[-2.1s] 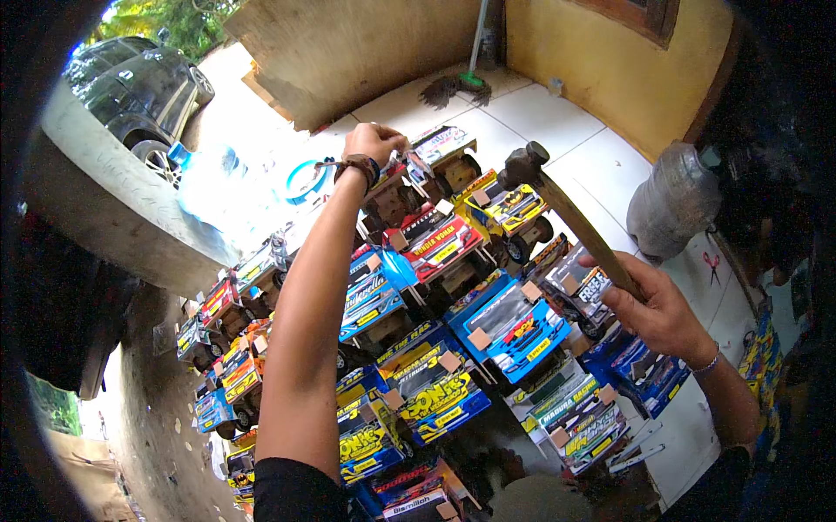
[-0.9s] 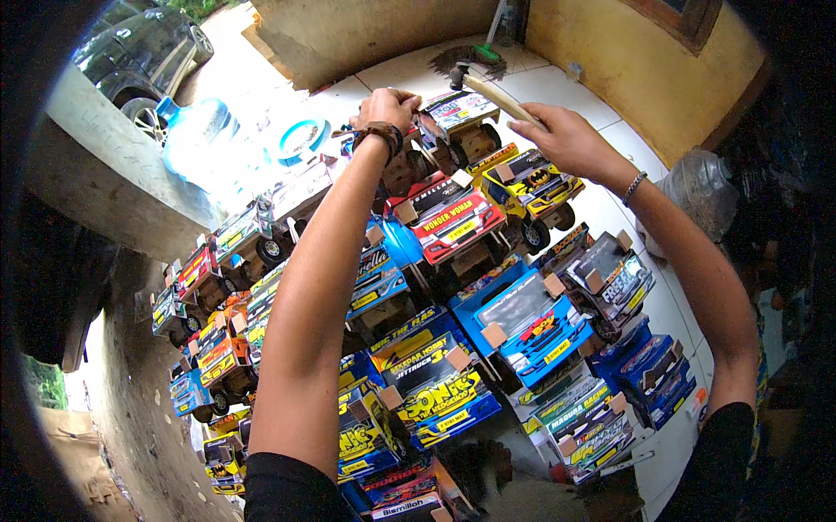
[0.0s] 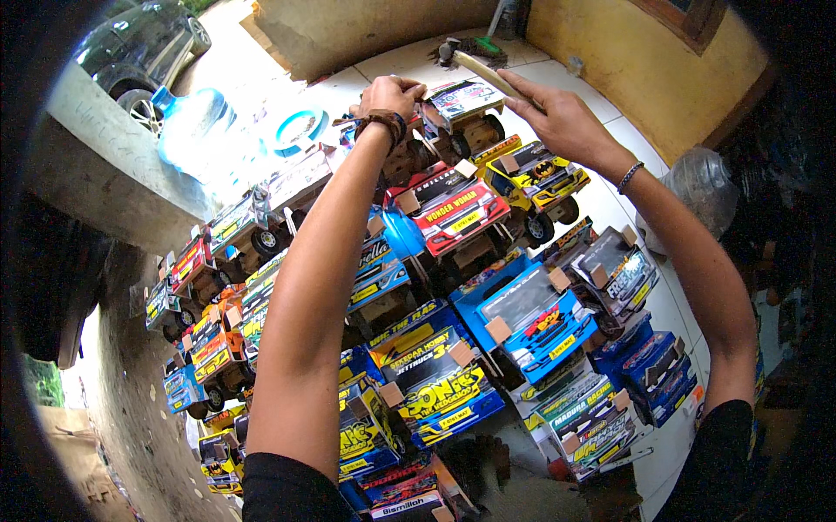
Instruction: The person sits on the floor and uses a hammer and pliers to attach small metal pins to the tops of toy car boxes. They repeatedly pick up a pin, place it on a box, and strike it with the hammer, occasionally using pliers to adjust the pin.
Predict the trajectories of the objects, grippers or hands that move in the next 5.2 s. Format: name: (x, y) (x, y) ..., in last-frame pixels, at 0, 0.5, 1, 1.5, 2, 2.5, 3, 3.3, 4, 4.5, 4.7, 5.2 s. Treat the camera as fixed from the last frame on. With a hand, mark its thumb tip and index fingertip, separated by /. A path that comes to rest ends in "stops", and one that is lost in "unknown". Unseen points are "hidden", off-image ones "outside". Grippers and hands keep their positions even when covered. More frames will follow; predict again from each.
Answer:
wooden-handled hammer: (507, 89) (507, 77) (507, 102) (499, 92) (504, 97) (504, 100) (505, 99) (511, 101) (504, 106) (516, 80) (509, 86) (509, 104)
right hand: (511, 102)/(504, 80) (516, 99)/(506, 70) (514, 118)/(496, 92) (509, 109)/(497, 80) (520, 119)/(509, 93) (517, 115)/(510, 88) (508, 111)/(505, 86) (516, 113)/(513, 88) (520, 127)/(509, 95) (526, 114)/(515, 81) (526, 121)/(513, 88) (521, 122)/(509, 86)

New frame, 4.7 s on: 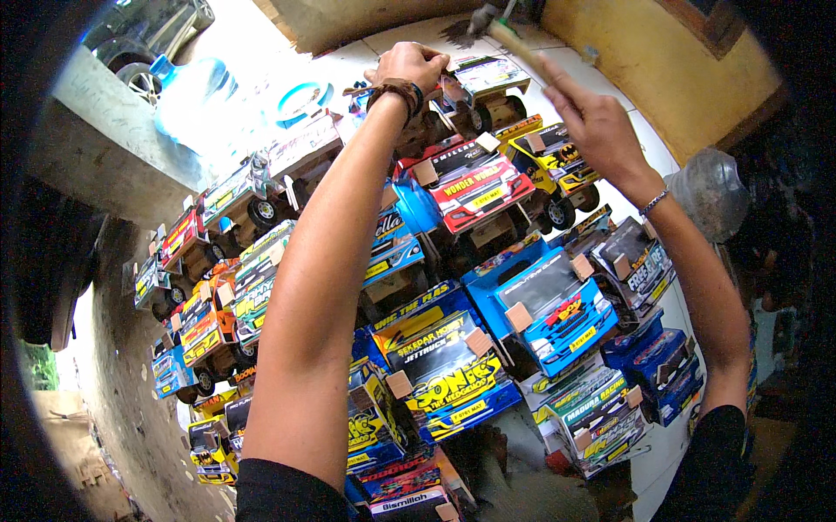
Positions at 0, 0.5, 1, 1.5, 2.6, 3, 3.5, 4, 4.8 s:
wooden-handled hammer: (536, 63) (534, 81) (779, 182) (738, 469) hidden hidden hidden outside hidden
left hand: (446, 60)/(437, 60) (444, 62)/(438, 62) (437, 40)/(423, 37) (329, 109)/(353, 68) (249, 418)/(269, 373) (238, 408)/(255, 356) (228, 391)/(245, 341) (270, 466)/(290, 406) outside
right hand: (551, 100)/(540, 65) (546, 100)/(536, 62) (758, 218)/(763, 190) (769, 413)/(760, 400) (576, 449)/(583, 445) (572, 442)/(573, 440) (591, 478)/(595, 472) (613, 512)/(620, 504) unknown

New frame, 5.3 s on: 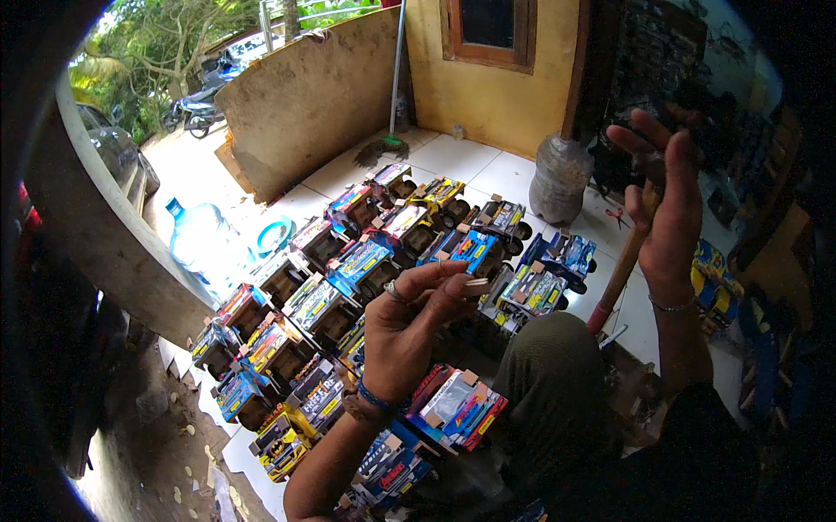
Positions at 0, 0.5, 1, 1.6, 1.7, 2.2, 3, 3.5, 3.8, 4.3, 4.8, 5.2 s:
wooden-handled hammer: (632, 245) (549, 282) (500, 312) (543, 279) (525, 295) (503, 313) (505, 270) (488, 274) (483, 278) (497, 277) stops
small square wooden piece: (477, 283) (424, 286) hidden hidden hidden hidden (463, 289) (464, 301) (462, 287) (470, 285) (479, 276) (476, 279)
small metal pin: hidden hidden hidden hidden hidden hidden hidden (455, 327) (456, 323) (460, 316) (464, 307) (458, 308)
left hand: (452, 287)/(460, 266) (417, 302)/(414, 283) (399, 312)/(390, 308) (405, 312)/(397, 312) (403, 313)/(394, 312) (413, 325)/(404, 320) (440, 311)/(428, 296) (436, 332)/(438, 312) (432, 334)/(440, 314) (439, 322)/(438, 308) (446, 318)/(439, 294) (437, 318)/(425, 290)
right hand: (681, 136)/(634, 119) (563, 290)/(552, 244) (524, 321)/(513, 251) (529, 315)/(530, 253) (535, 310)/(526, 252) (518, 323)/(499, 263) (479, 284)/(471, 283) (470, 290)/(464, 299) (465, 294)/(457, 300) (472, 299)/(459, 297) (480, 281)/(478, 296) (475, 286)/(467, 293)

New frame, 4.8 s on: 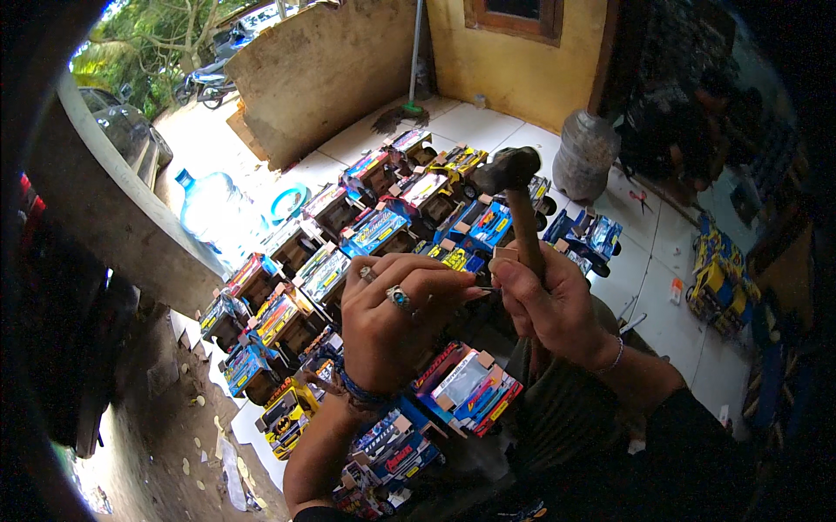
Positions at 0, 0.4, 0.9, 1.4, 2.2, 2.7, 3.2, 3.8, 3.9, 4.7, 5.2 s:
wooden-handled hammer: (529, 251) (525, 256) (524, 254) (519, 217) (511, 148) (528, 151) (518, 149) (483, 128) (482, 126) (438, 128) (432, 111)
small square wooden piece: (504, 256) (500, 259) (500, 257) (486, 232) (407, 137) hidden hidden hidden hidden hidden hidden
small metal pin: (486, 288) (480, 289) (482, 286) (480, 263) hidden hidden hidden hidden hidden hidden hidden
left hand: (465, 299)/(460, 274) (456, 298)/(445, 268) (452, 289)/(443, 277) (462, 289)/(413, 229) (408, 138)/(411, 143) (407, 124)/(403, 127) (407, 130)/(400, 135) stops
right hand: (506, 262)/(502, 277) (500, 267)/(490, 272) (501, 267)/(497, 278) (494, 227)/(497, 254) (492, 139)/(494, 163) (518, 150)/(523, 168) (509, 148)/(511, 163) (483, 127)/(479, 129) (479, 128)/(477, 129) (450, 132)/(433, 118) (448, 126)/(430, 105)

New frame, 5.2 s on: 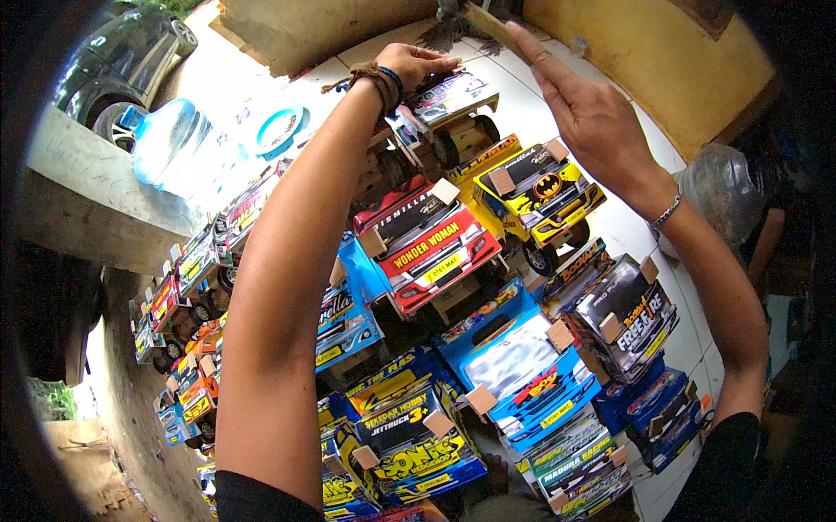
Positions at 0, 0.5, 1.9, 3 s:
wooden-handled hammer: (517, 50) (516, 72) (510, 69) (512, 54)
right hand: (543, 93)/(515, 37) (542, 109)/(511, 59) (546, 96)/(514, 61) (542, 91)/(518, 60)

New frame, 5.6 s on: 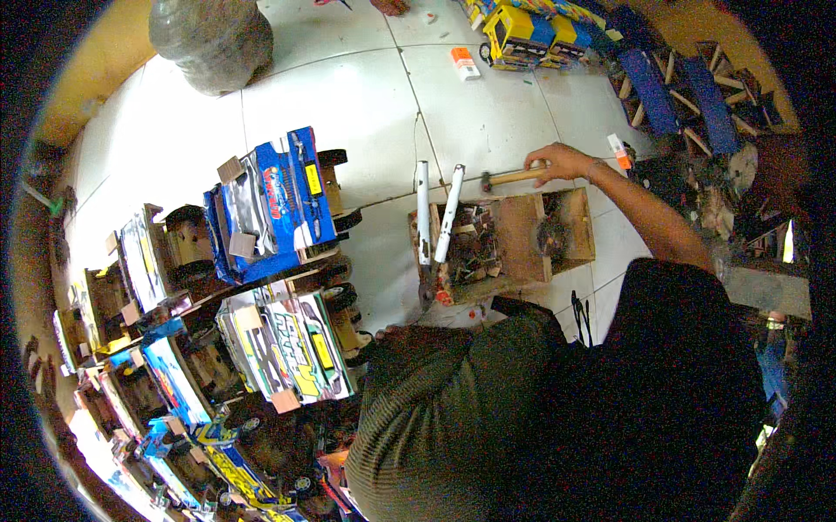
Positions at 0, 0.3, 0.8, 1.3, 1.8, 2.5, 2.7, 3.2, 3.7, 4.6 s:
white-handled cutting pliers: (432, 243) (432, 243) (435, 213) hidden outside outside outside outside stops
left hand: (43, 360)/(35, 343) (97, 436)/(86, 422) outside/(257, 520) outside unknown
right hand: (537, 184)/(529, 167) (479, 154)/(475, 142) (468, 199)/(431, 193) outside outside outside outside outside outside outside

